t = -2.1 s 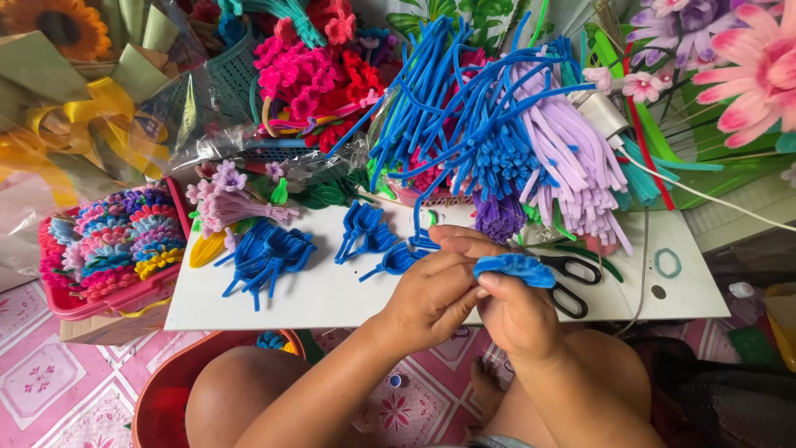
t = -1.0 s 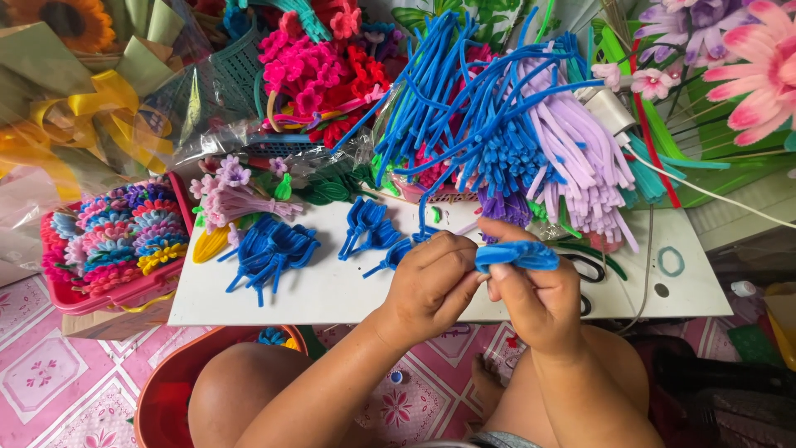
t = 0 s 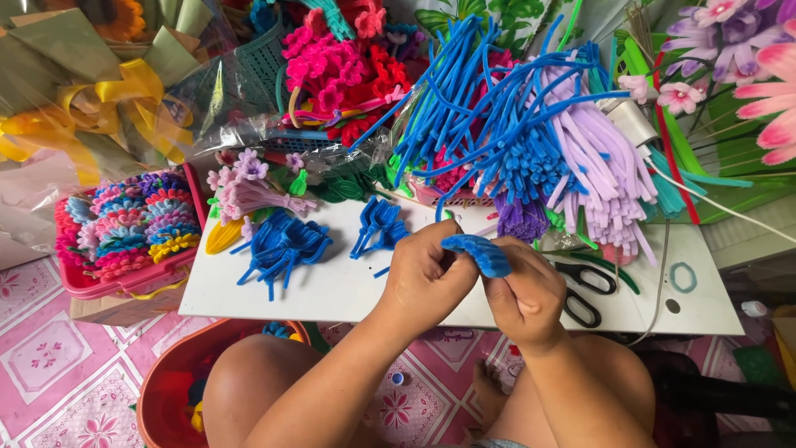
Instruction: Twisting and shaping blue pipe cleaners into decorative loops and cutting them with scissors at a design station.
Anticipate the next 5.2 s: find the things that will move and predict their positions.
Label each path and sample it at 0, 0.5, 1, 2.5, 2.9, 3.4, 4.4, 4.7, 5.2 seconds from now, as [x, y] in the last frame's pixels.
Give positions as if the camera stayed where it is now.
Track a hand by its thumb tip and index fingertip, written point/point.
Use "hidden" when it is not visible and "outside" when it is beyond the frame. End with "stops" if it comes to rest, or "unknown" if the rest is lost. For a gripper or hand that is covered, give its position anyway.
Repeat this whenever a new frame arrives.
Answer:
blue pipe cleaner petal: [478, 253] [506, 243] [488, 247] [498, 378] [502, 404] [499, 420] [510, 439] [501, 397] [494, 366]
left hand: [459, 251]/[463, 272] [476, 255]/[476, 251] [474, 254]/[472, 263] [480, 390]/[497, 397] [480, 408]/[491, 422] [470, 414]/[481, 433] [476, 422]/[474, 438] [470, 394]/[471, 412] [477, 372]/[478, 388]
right hand: [488, 259]/[475, 263] [479, 263]/[470, 276] [477, 266]/[473, 274] [541, 403]/[538, 397] [533, 427]/[534, 424] outside/[522, 447] [510, 444]/[508, 443] [504, 401]/[513, 400] [517, 378]/[511, 375]

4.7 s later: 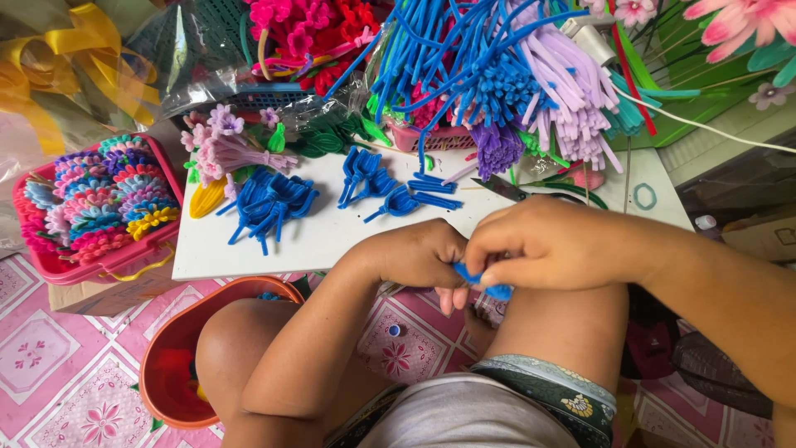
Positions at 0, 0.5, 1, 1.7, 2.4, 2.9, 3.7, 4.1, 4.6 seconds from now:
blue pipe cleaner petal: [485, 283] [477, 258] [474, 243] [482, 183] [481, 157] [484, 155] [477, 149] [484, 148] [491, 148]
left hand: [457, 290]/[459, 305] [461, 268]/[463, 281] [457, 253]/[471, 259] [468, 190]/[457, 190] [467, 157]/[469, 130] [467, 149]/[467, 136] [458, 168]/[458, 162] [464, 186]/[465, 179] [475, 188]/[472, 185]
right hand: [488, 277]/[496, 279] [499, 264]/[493, 263] [496, 248]/[483, 242] [524, 171]/[505, 146] [465, 180]/[458, 194] [477, 175]/[467, 195] [486, 176]/[467, 130] [492, 159]/[473, 116] [487, 162]/[491, 184]

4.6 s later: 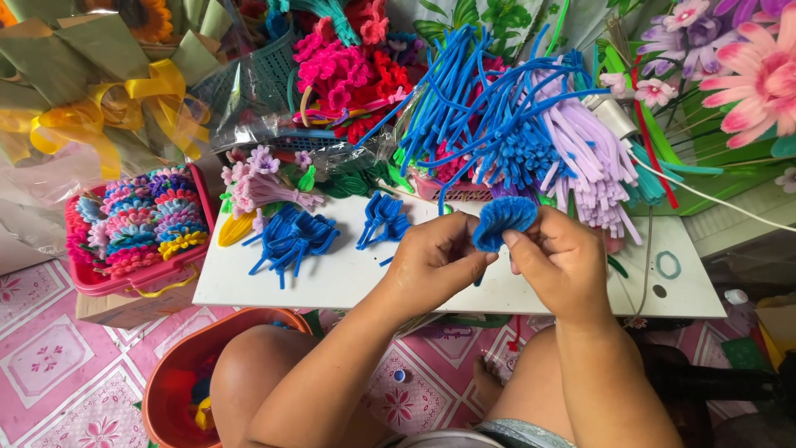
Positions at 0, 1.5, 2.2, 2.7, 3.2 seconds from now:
blue pipe cleaner petal: [505, 221] [521, 222] [535, 238] [534, 248] [412, 181]
left hand: [489, 258]/[485, 254] [501, 251]/[495, 249] [499, 252]/[495, 256] [503, 254]/[499, 261] [578, 428]/[591, 438]
right hand: [501, 234]/[504, 255] [508, 225]/[512, 241] [525, 255]/[513, 245] [517, 273]/[507, 263] [468, 219]/[454, 186]

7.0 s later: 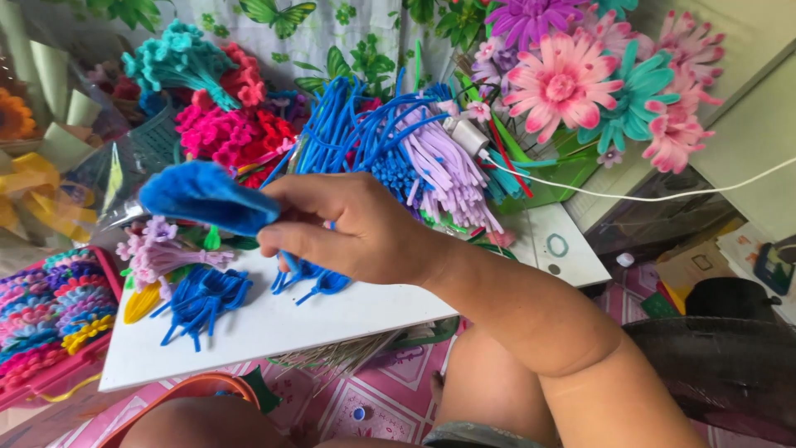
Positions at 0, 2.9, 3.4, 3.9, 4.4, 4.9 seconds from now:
blue pipe cleaner petal: [209, 199] [387, 185] [372, 272] [372, 306] stops
right hand: [276, 245]/[250, 224] [394, 216]/[382, 215] [372, 304]/[365, 300] [385, 281]/[382, 283] [387, 290]/[385, 295] [391, 292]/[385, 290]

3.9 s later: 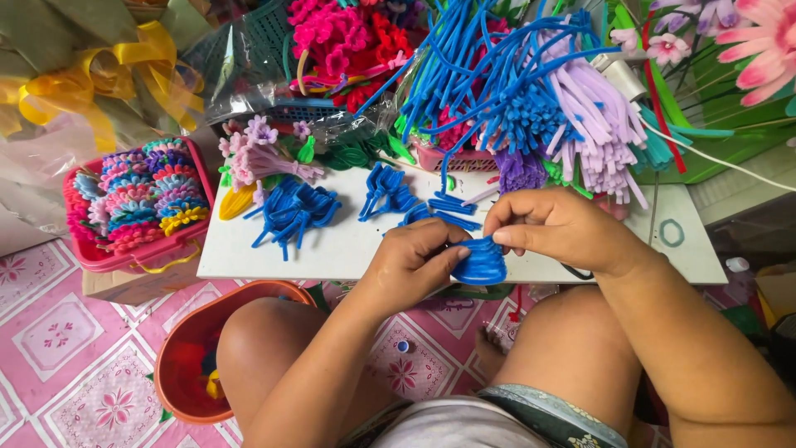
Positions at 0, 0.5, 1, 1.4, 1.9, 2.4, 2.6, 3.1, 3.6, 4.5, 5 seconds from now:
blue pipe cleaner petal: [479, 261] [480, 267] [481, 264] [481, 264] [480, 263] [474, 254] [470, 237] [474, 236] [478, 208] [472, 219] [440, 204]
left hand: [463, 248]/[466, 250] [467, 250]/[472, 250] [467, 247]/[469, 247] [469, 266]/[471, 261] [467, 262]/[471, 254] [464, 253]/[470, 246] [463, 241]/[466, 237] [467, 240]/[469, 240] [467, 229]/[479, 251] [465, 243]/[459, 244] [423, 224]/[420, 224]
right hand: [497, 238]/[492, 239] [501, 249]/[494, 253] [502, 252]/[494, 247] [503, 245]/[493, 239] [495, 251]/[486, 250] [495, 250]/[485, 247] [500, 239]/[486, 233] [502, 234]/[491, 225] [491, 229]/[485, 218] [472, 229]/[483, 246] [465, 235]/[469, 241]

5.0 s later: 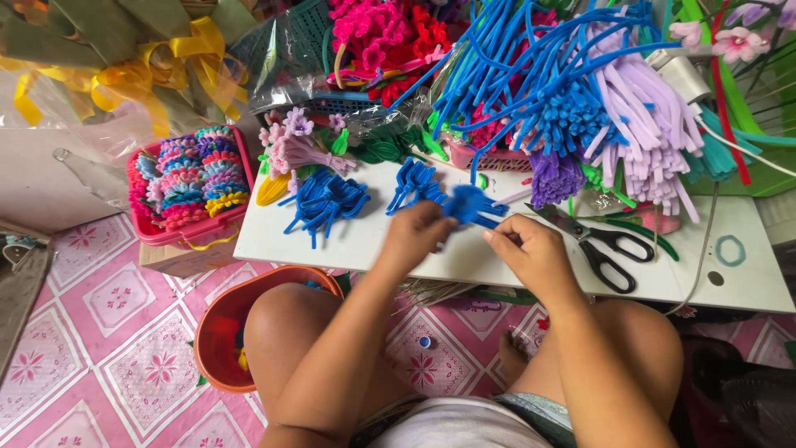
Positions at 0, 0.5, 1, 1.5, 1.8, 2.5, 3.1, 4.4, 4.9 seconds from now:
blue pipe cleaner petal: [468, 205] [411, 181] [390, 175] [397, 174] [403, 178] stops
left hand: [448, 224]/[446, 224] [401, 193]/[398, 193] [373, 187]/[370, 188] [382, 188]/[383, 191] [385, 192]/[383, 194] [387, 191]/[386, 193] stops
right hand: [491, 238]/[495, 244] [518, 235]/[518, 242] [514, 241]/[512, 242] [513, 244]/[508, 243] [521, 234]/[513, 232] [505, 229]/[507, 226] [508, 231]/[505, 221] [498, 231]/[493, 222] [511, 230]/[505, 225]

